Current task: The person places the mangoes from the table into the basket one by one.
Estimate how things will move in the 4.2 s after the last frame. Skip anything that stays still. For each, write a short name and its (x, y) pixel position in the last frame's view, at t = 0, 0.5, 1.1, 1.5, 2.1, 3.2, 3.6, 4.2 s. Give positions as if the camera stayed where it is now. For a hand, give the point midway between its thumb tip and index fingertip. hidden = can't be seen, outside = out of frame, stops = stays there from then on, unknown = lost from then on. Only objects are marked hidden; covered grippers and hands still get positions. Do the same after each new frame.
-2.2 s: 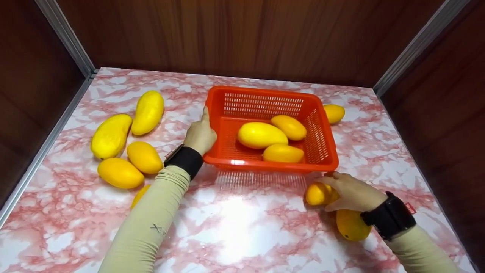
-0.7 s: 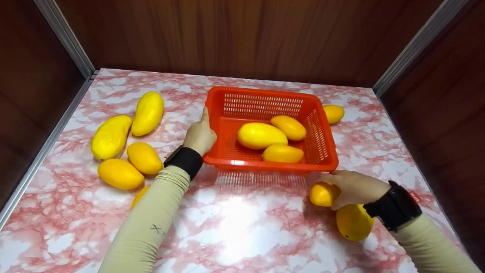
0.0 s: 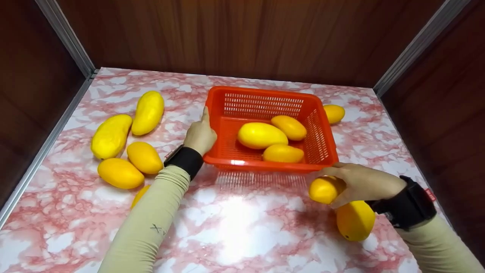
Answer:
small orange-yellow mango: (327, 190) (323, 176) (312, 152) (306, 148) (297, 152) (293, 157) stops
right hand: (324, 191) (320, 177) (311, 152) (305, 147) (298, 147) (300, 153) (302, 155) (323, 161)

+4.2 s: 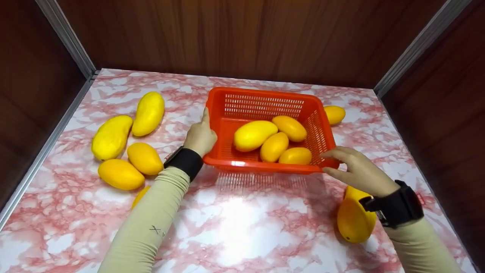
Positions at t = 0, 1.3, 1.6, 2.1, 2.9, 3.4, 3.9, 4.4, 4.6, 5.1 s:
large yellow mango: (356, 215) (356, 218) (355, 218) (353, 220) (339, 207) (338, 211) (335, 213) (333, 211) (332, 209) (334, 201)
right hand: (323, 162) (344, 206) (345, 203) (351, 211) (339, 194) (337, 200) (337, 210) (333, 212) (332, 209) (333, 200)

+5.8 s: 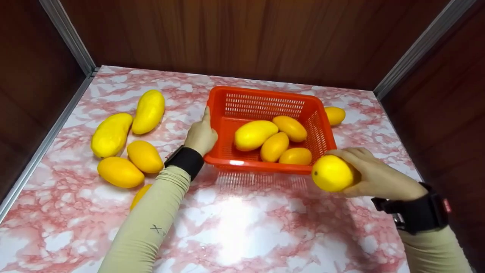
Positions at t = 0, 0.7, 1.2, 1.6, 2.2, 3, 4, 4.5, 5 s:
large yellow mango: (335, 173) (310, 149) (297, 137) (291, 136) (289, 134) (290, 132) stops
right hand: (335, 172) (313, 147) (300, 136) (296, 134) (293, 132) (297, 131) (342, 116) (336, 121) (331, 118)

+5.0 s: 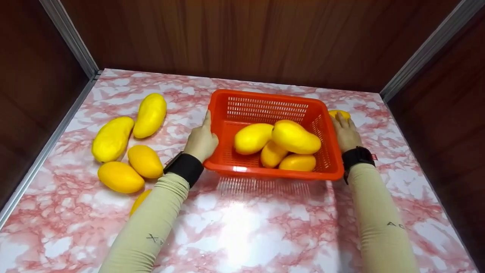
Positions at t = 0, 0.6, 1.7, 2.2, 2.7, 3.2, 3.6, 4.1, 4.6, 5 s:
small orange-yellow mango: (339, 118) (339, 118) (336, 114) (338, 116) (338, 122) (343, 114) (344, 101) (329, 99) (311, 112) (307, 118)
right hand: (336, 121) (339, 123) (335, 118) (337, 119) (339, 119) (345, 109) (346, 97) (329, 99) (311, 114) (308, 119)

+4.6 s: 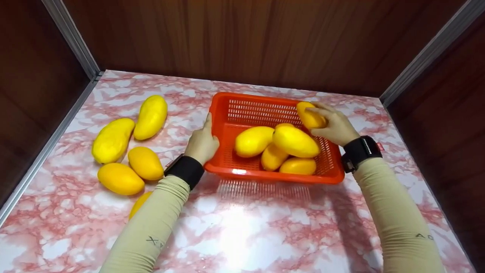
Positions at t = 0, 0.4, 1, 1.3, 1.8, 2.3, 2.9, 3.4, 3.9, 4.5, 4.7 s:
left hand: (215, 121) (216, 121) (216, 121) (216, 121) (215, 121) (216, 120) (215, 120) (216, 121) (214, 120) (187, 125) (171, 133)
right hand: (312, 118) (309, 122) (311, 119) (318, 120) (327, 121) (331, 124) stops

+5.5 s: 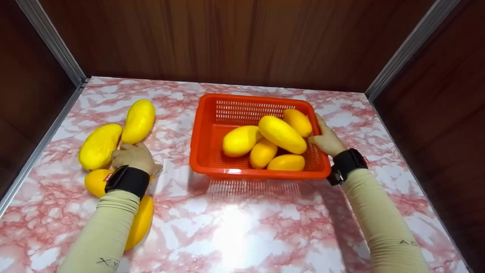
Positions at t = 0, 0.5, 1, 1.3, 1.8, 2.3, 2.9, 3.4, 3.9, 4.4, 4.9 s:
small orange-yellow mango: (136, 167) hidden hidden hidden (152, 147) (166, 132) (188, 125) (208, 128) (223, 141) (228, 149) (230, 155)
left hand: (152, 154) (145, 159) (149, 159) (152, 158) (162, 145) (175, 127) (196, 121) (214, 125) (229, 139) (231, 146) (231, 152)

